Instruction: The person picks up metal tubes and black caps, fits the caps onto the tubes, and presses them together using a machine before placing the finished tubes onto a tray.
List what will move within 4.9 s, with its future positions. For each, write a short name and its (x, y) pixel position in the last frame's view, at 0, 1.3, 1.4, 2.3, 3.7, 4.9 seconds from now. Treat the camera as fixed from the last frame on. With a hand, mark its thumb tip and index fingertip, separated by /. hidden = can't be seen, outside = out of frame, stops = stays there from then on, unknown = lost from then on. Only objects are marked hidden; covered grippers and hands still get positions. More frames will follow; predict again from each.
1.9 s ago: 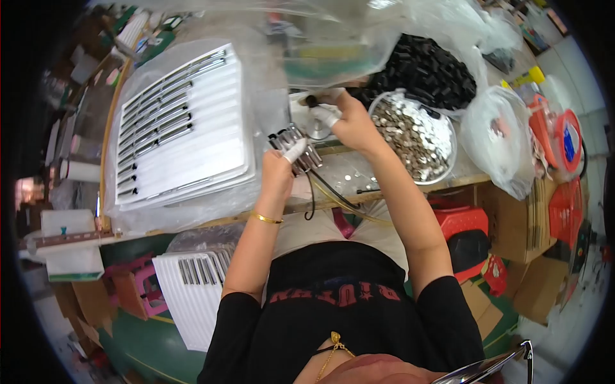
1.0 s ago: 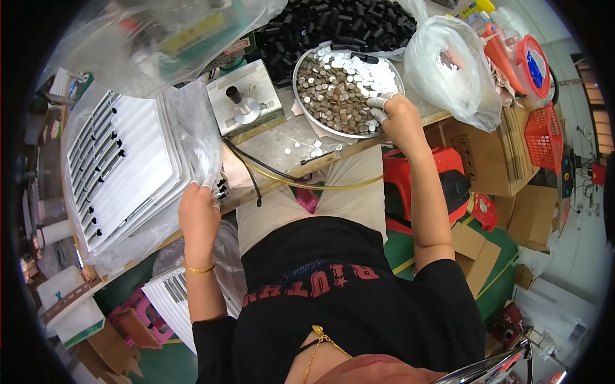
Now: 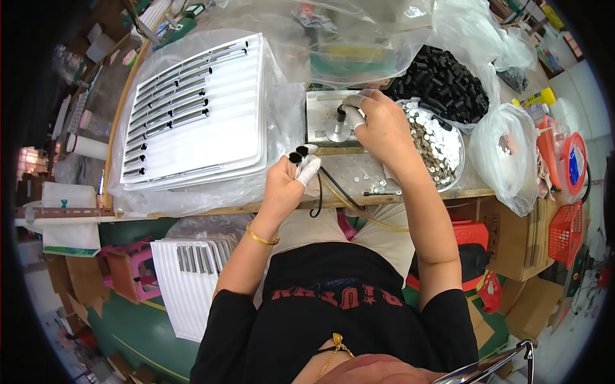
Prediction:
chrome metal tube: (303, 153) (333, 175) (361, 145) (340, 102) (261, 185) (261, 185)
chrome metal tube: (295, 159) (320, 168) (311, 168) (300, 139) (289, 162) (331, 132)
left hand: (314, 162)/(312, 150) (341, 169)/(356, 157) (335, 158)/(349, 146) (327, 142)/(322, 130) (300, 158)/(297, 139) (341, 138)/(329, 122)
right hand: (353, 113)/(350, 104) (353, 167)/(337, 153) (359, 149)/(352, 134) (337, 111)/(343, 96) (449, 127)/(447, 121) (340, 117)/(344, 97)

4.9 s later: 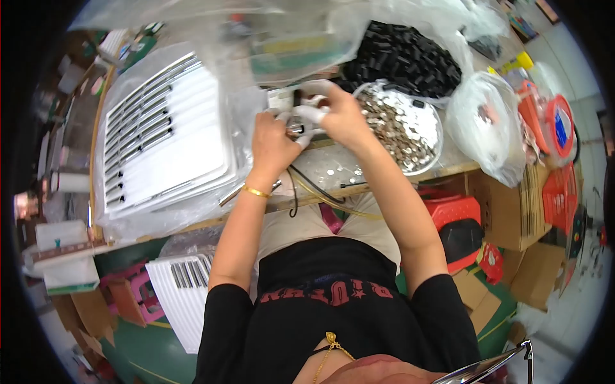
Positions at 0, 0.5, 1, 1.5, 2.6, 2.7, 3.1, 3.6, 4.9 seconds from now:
chrome metal tube: (295, 130) (294, 131) (283, 156) (284, 161) (285, 161) (283, 161) (281, 152) (264, 154) (316, 93)
black plastic cap: (299, 95) (293, 105) stops
left hand: (306, 133)/(291, 119) (305, 136)/(294, 122) (298, 146)/(288, 128) (294, 150)/(289, 136) (295, 151)/(290, 139) (292, 150)/(286, 139) (294, 148)/(286, 137) (284, 155)/(277, 138) (308, 136)/(290, 113)
right hand: (298, 113)/(300, 92) (297, 117)/(298, 96) (407, 128)/(412, 123) (405, 128)/(408, 122) (402, 130)/(409, 128) (403, 127)/(408, 125) (312, 110)/(310, 102) (308, 110)/(296, 100) (299, 107)/(299, 91)

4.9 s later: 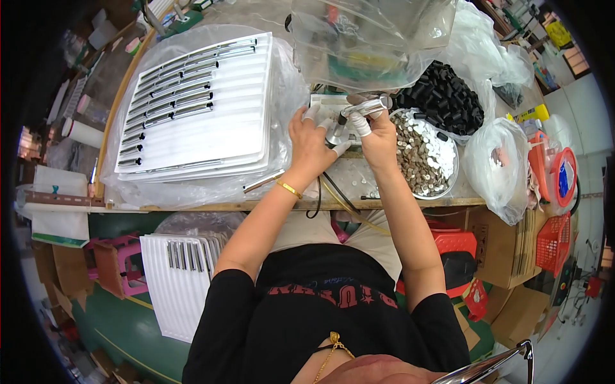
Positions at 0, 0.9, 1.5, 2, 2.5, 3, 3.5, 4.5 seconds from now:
chrome metal tube: (263, 182) (263, 182) (279, 181) (293, 180) (304, 191) (162, 249) stops
chrome metal tube: (365, 107) (339, 112) (298, 169) (293, 177) (297, 180) (158, 249) stops
left hand: (344, 144)/(333, 120) (344, 127)/(326, 111) (315, 161)/(308, 150) (278, 195)/(277, 186) (285, 196)/(283, 194) (169, 256)/(165, 251) (162, 256)/(157, 257) (149, 261)/(144, 263)
right hand: (350, 115)/(352, 101) (358, 131)/(363, 114) (339, 130)/(349, 113) (310, 173)/(306, 164) (304, 170)/(290, 151) (316, 165)/(309, 149) (321, 178)/(313, 160) (322, 195)/(314, 175)

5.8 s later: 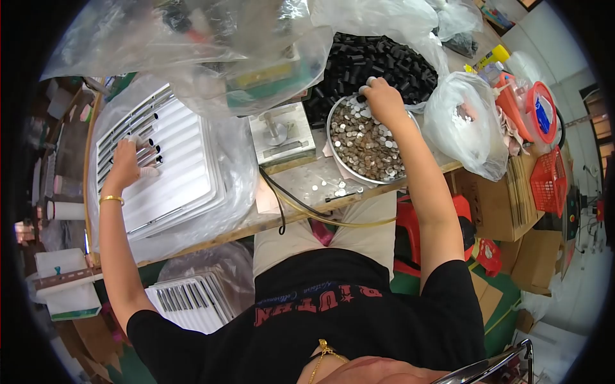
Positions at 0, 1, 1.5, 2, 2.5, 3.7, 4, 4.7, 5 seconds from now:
chrome metal tube: (149, 160) (154, 161) (158, 152) (279, 196) (301, 190) (253, 126) (253, 123) (281, 167) (332, 130)
chrome metal tube: (146, 152) (148, 155) (146, 156) (264, 200) (288, 193) (245, 134) (245, 131) (250, 154) (274, 139)
chrome metal tube: (141, 145) (143, 164) (143, 175) (257, 216) (279, 207) (244, 153) (244, 150) (246, 168) (267, 146)
black plastic cap: (361, 97) (268, 115) (270, 122) stops
left hand: (154, 175)/(141, 145) (156, 174)/(143, 164) (163, 172)/(154, 154) (286, 215)/(278, 196) (303, 209)/(299, 192) (263, 139)/(254, 124) (265, 136)/(255, 123) (272, 157)/(263, 150) (277, 147)/(263, 140)
right hand: (370, 100)/(363, 93) (275, 127)/(275, 108) (373, 127)/(374, 121) (377, 116)/(379, 110) (369, 114)/(364, 108) (288, 124)/(271, 109) (274, 121)/(270, 110) (295, 148)/(278, 138) (319, 142)/(322, 123)

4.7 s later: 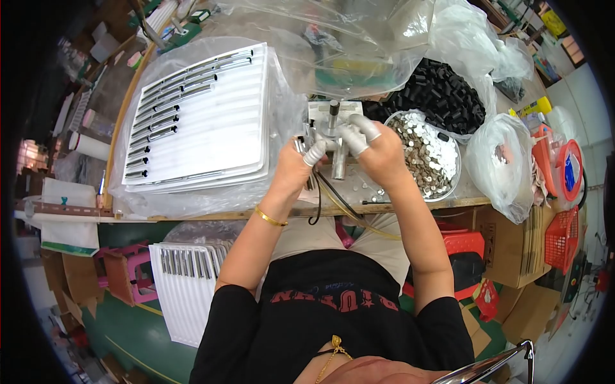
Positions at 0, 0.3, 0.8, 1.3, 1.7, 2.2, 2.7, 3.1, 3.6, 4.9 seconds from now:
chrome metal tube: (340, 156) (392, 136) (390, 137) (393, 127) (367, 111) (354, 112) (351, 109) (344, 119) (279, 188) (279, 188)
chrome metal tube: (309, 137) (331, 131) (337, 137) (338, 137) (339, 142) (304, 144) (305, 144) (302, 144) (306, 145) (290, 174)
chrome metal tube: (302, 150) (322, 136) (325, 139) (320, 142) (320, 148) (294, 158) (297, 157) (295, 158) (297, 157) (286, 184)
left hand: (331, 146)/(322, 138) (332, 139)/(320, 129) (336, 144)/(326, 134) (343, 145)/(335, 136) (337, 146)/(334, 137) (318, 145)/(312, 143) (321, 147)/(316, 140) (318, 146)/(312, 139) (320, 144)/(314, 136) (275, 188)/(283, 165)
right hand: (355, 143)/(345, 129) (375, 145)/(383, 128) (368, 144)/(377, 130) (371, 134)/(378, 121) (352, 122)/(359, 111) (347, 127)/(359, 120) (346, 125)/(355, 115) (342, 134)/(347, 122) (364, 132)/(370, 109) (338, 102)/(337, 93)

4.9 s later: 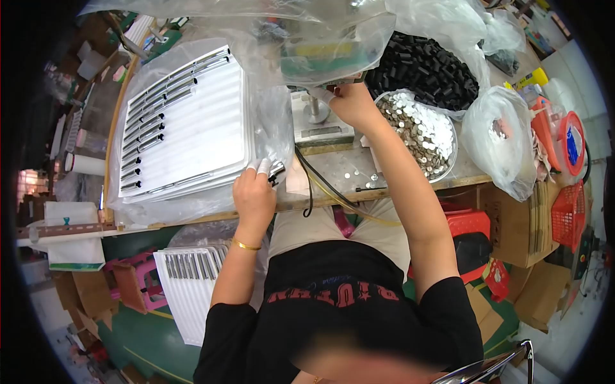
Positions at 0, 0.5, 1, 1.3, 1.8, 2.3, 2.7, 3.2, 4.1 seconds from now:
chrome metal tube: (276, 169) (267, 178) (228, 187) (219, 184) (271, 191) (261, 151) (282, 144) (287, 106) (304, 100)
chrome metal tube: (273, 180) (259, 187) (226, 194) (217, 192) (265, 199) (257, 165) (271, 160) (279, 115) (295, 103)
black plastic cap: (332, 89) (314, 91) stops
left hand: (262, 184)/(268, 160) (263, 186)/(257, 172) (240, 195)/(219, 189) (229, 193)/(212, 188) (258, 199)/(257, 185) (259, 170)/(253, 155) (287, 157)/(282, 148) (311, 118)/(299, 108) (324, 115)/(303, 103)
right hand: (316, 90)/(314, 80) (316, 103)/(324, 93) (252, 160)/(257, 143) (245, 162)/(251, 148) (289, 181)/(288, 181) (291, 188)/(292, 185) (411, 140)/(411, 132) (426, 145)/(427, 139) (395, 124)/(396, 119)

